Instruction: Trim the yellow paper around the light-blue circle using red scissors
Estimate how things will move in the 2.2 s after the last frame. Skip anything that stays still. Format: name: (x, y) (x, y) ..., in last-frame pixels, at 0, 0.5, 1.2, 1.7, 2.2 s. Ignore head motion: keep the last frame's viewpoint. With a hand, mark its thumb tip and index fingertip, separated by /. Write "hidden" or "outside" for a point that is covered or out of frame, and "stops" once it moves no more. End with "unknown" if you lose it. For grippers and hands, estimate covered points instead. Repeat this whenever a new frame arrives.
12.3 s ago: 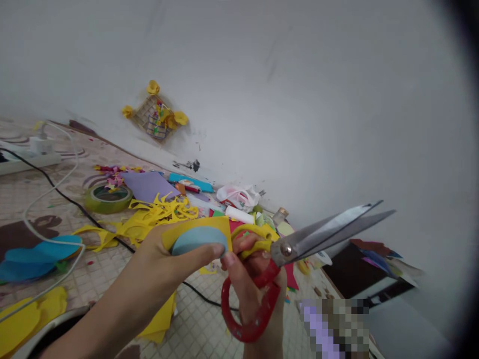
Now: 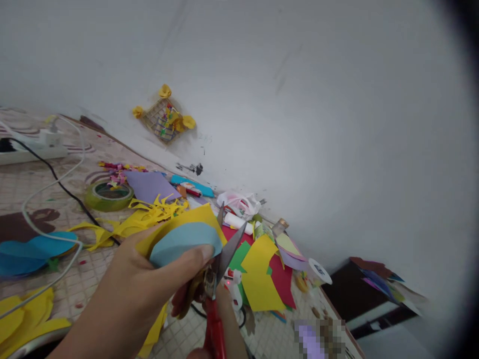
right hand: (176, 254)/(166, 285) (164, 284)/(160, 287) (162, 292)/(164, 280) (169, 301)/(172, 277) (156, 311)/(165, 289)

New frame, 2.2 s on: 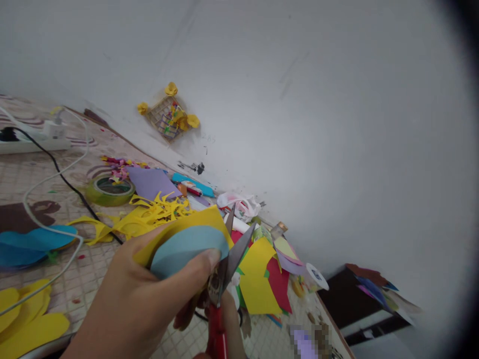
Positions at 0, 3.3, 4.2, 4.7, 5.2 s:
scissors with red and yellow handles: (216, 284) (221, 282) (222, 279) (252, 274) (283, 269)
yellow paper with light-blue circle template: (189, 242) (189, 238) (187, 236) (216, 284) (216, 267)
left hand: (221, 248)/(200, 277) (215, 252)/(203, 263) (199, 258)/(205, 245) (230, 302)/(225, 309) (235, 275)/(228, 282)
right hand: (154, 311)/(164, 289) (213, 336)/(184, 310) outside/(204, 298) unknown

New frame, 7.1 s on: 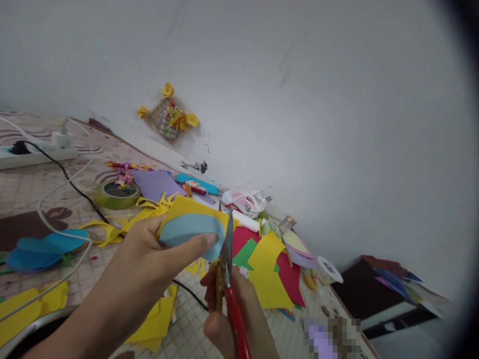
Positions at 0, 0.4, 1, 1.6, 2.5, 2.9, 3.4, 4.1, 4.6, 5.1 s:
scissors with red and yellow handles: (225, 275) (226, 274) (226, 274) (227, 273) (230, 271) (236, 277) (236, 277) (236, 276) (262, 268) (289, 259)
yellow paper with light-blue circle template: (194, 225) (194, 224) (194, 224) (194, 224) (194, 225) (200, 238) (201, 239) (200, 238) (200, 237) (214, 260)
left hand: (218, 236)/(203, 247) (219, 233)/(205, 248) (220, 234)/(206, 246) (219, 235)/(205, 244) (218, 235)/(206, 246) (221, 251)/(215, 256) (223, 253)/(215, 263) (220, 253)/(211, 264) (222, 254)/(217, 255) (225, 277)/(211, 283)
right hand: (206, 322)/(207, 273) (208, 322)/(203, 284) (206, 328)/(206, 276) (207, 316)/(206, 290) (218, 320)/(215, 283) (229, 341)/(220, 276) (230, 337)/(219, 287) (229, 335)/(221, 284) unknown

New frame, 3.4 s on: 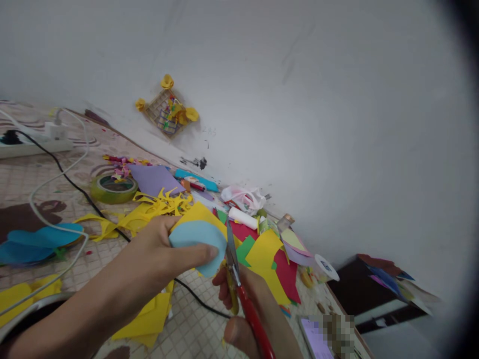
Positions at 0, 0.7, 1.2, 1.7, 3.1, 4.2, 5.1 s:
scissors with red and yellow handles: (235, 274) (234, 274) (261, 266) (289, 257) (218, 274) (225, 275) (225, 275)
yellow paper with light-blue circle template: (199, 235) (198, 234) (198, 233) (212, 257) (180, 205) (198, 227) (197, 226)
left hand: (222, 250)/(214, 260) (219, 250)/(210, 262) (221, 251)/(216, 252) (224, 275)/(209, 280) (205, 212)/(198, 218) (222, 241)/(215, 251) (226, 239)/(216, 246)

